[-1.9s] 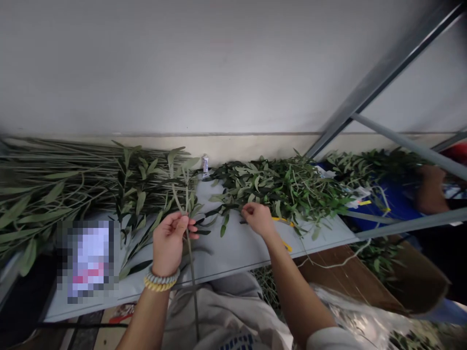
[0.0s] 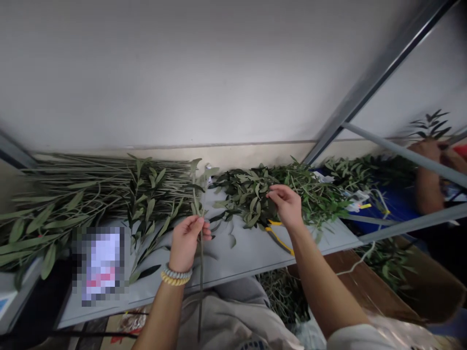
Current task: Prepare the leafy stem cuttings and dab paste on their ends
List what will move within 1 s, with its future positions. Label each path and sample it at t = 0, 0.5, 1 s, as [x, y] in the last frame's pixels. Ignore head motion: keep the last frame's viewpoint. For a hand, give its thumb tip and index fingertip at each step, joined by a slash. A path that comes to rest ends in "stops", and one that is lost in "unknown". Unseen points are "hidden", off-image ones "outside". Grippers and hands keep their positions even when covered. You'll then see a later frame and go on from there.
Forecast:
long green stem with leafy tip: [201, 245] [212, 244] [196, 249]
small green leaf sprig: [263, 200] [232, 210] [206, 217]
left hand: [206, 218]/[204, 220] [217, 219]/[214, 220] [197, 228]/[197, 231]
right hand: [270, 192]/[271, 187] [245, 208]/[245, 210] [215, 214]/[217, 215]

